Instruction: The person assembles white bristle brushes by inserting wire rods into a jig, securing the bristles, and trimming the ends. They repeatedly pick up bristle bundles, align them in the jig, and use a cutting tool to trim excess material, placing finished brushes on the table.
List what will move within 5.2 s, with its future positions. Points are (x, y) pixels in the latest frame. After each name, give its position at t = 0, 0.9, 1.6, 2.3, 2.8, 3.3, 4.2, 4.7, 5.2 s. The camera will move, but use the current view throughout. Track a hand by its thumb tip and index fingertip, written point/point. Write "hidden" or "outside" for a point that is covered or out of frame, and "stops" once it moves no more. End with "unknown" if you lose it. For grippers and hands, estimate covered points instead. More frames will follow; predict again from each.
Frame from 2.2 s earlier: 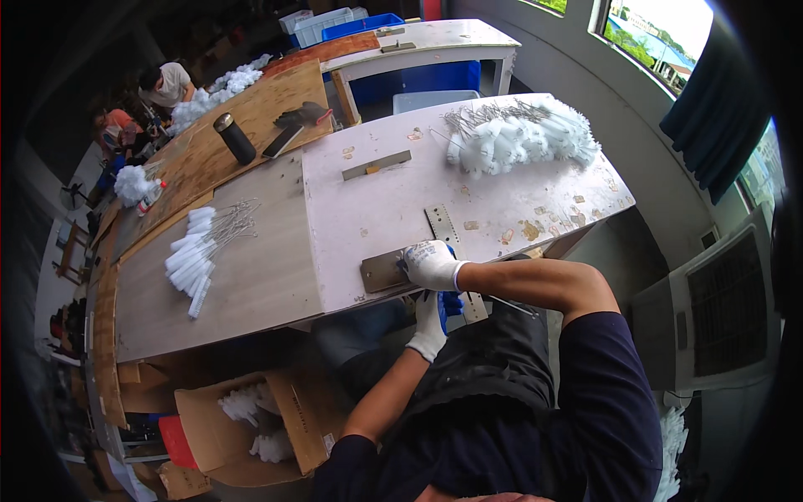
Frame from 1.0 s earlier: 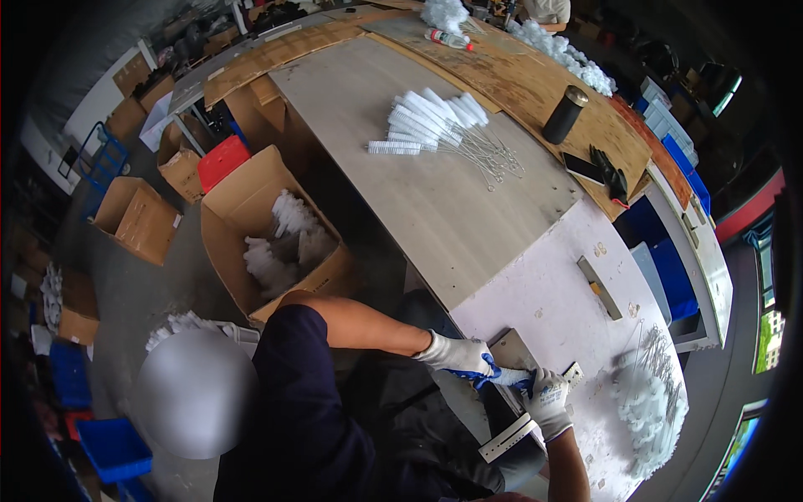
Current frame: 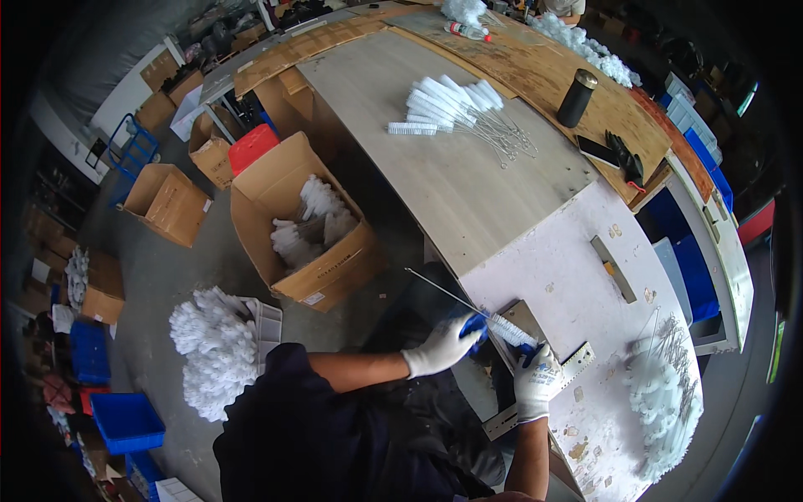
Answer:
white bristle brush with wire handle: (497, 325) (554, 326) (541, 307) (543, 305) (664, 366) hidden hidden hidden hidden
white bristle brush with wire handle: hidden hidden (434, 119) (485, 208) (505, 247) (510, 256) (569, 305) (556, 311) (561, 312)
left hand: (477, 332)/(482, 321) (577, 309)/(582, 315) (442, 131)/(451, 122) (509, 193)/(516, 194) (517, 236)/(524, 230) (522, 243)/(532, 241) (581, 297)/(587, 299) (571, 302)/(579, 303) (571, 305)/(578, 307)
right hand: (524, 359)/(538, 351) (517, 355)/(532, 352) (518, 350)/(540, 339) (520, 342)/(537, 342) (655, 389)/(645, 379) (615, 391)/(596, 388) (558, 326)/(559, 324) (543, 353)/(555, 341) (529, 346)/(536, 331)

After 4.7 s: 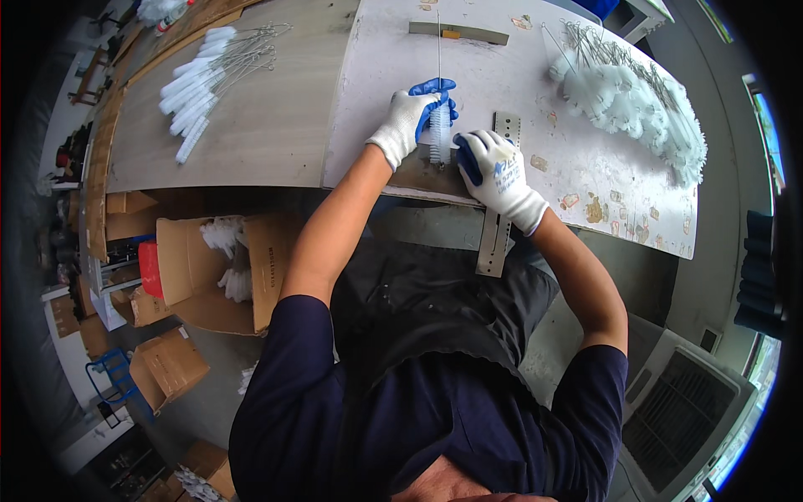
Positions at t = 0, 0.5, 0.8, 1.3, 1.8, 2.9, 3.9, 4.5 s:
white bristle brush with wire handle: (439, 115) (443, 112) (457, 111) (425, 191) (427, 228) (390, 193) (451, 140) (439, 120)
left hand: (441, 95)/(453, 89) (447, 98)/(458, 92) (463, 96)/(471, 93) (422, 202)/(433, 195) (431, 198)/(438, 212) (370, 208)/(373, 187) (460, 95)/(469, 100) (384, 115)/(379, 106)
right hand: (461, 163)/(460, 143) (445, 168)/(437, 149) (435, 169)/(443, 161) (449, 186)/(447, 179) (440, 163)/(449, 172) (447, 192)/(458, 177) (441, 183)/(454, 173) (450, 167)/(463, 152)

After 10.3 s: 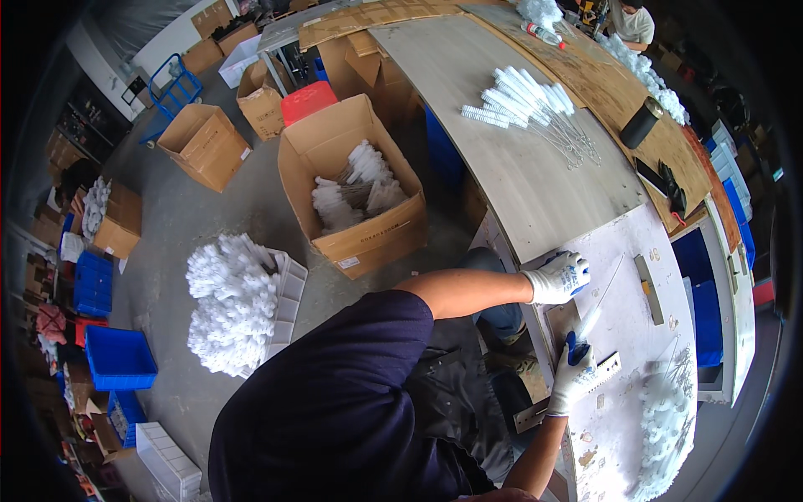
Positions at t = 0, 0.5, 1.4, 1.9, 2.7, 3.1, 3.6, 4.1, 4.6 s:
white bristle brush with wire handle: hidden hidden (510, 119) (518, 122) (577, 277) stops
left hand: (574, 288)/(576, 283) (577, 289)/(579, 284) (522, 126)/(529, 121) (541, 127)/(541, 124) (594, 266)/(593, 258) stops

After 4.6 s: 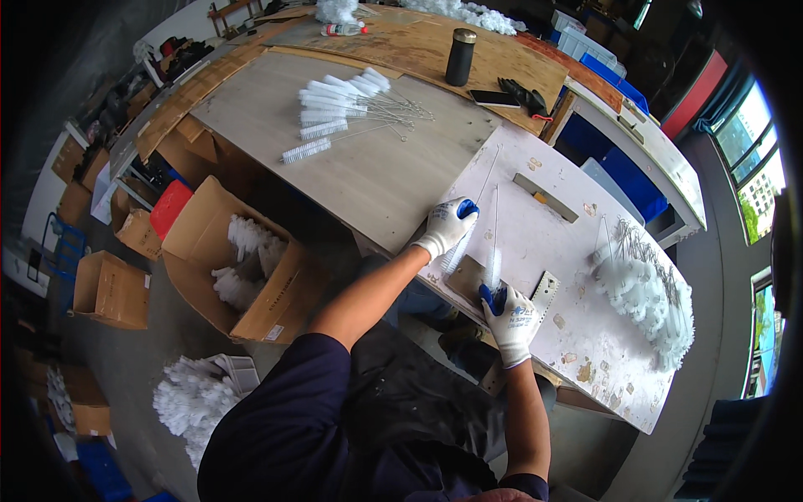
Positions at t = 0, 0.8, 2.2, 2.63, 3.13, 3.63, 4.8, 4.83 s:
white bristle brush with wire handle: (494, 260) (493, 259) (493, 262) (492, 259) (491, 258) (491, 258) (526, 251) (544, 256)
white bristle brush with wire handle: (464, 235) (462, 234) (458, 244) (458, 242) (457, 239) (460, 239) (447, 240) (450, 241)
right hand: (485, 300)/(502, 299) (482, 299)/(500, 299) (481, 300)/(499, 300) (482, 298)/(499, 299) (480, 298)/(497, 299) (480, 297)/(498, 299) (524, 280)/(537, 285) (538, 284)/(551, 289)

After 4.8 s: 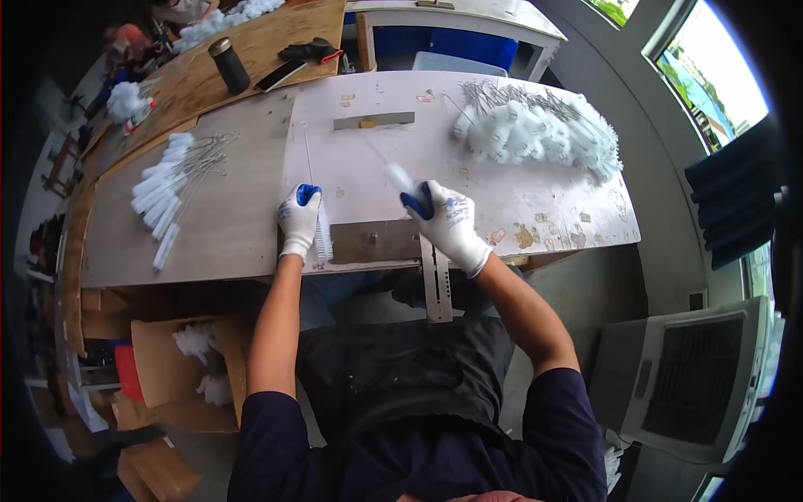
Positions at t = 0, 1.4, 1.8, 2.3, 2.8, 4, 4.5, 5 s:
white bristle brush with wire handle: (320, 221) (358, 186) (371, 187) (372, 191) (373, 187) (361, 226) (424, 282) (374, 273)
left hand: (321, 190)/(315, 191) (348, 161)/(360, 154) (374, 164)/(377, 161) (374, 171)/(381, 165) (375, 177)/(381, 167) (357, 200)/(359, 190) (406, 267)/(421, 265) (366, 276)/(366, 283)
right hand: (409, 201)/(425, 196) (367, 208)/(372, 215) (372, 204)/(383, 202) (370, 208)/(382, 206) (393, 246)/(370, 219) (385, 238)/(392, 238) (380, 240)/(390, 238) (382, 248)/(398, 239)

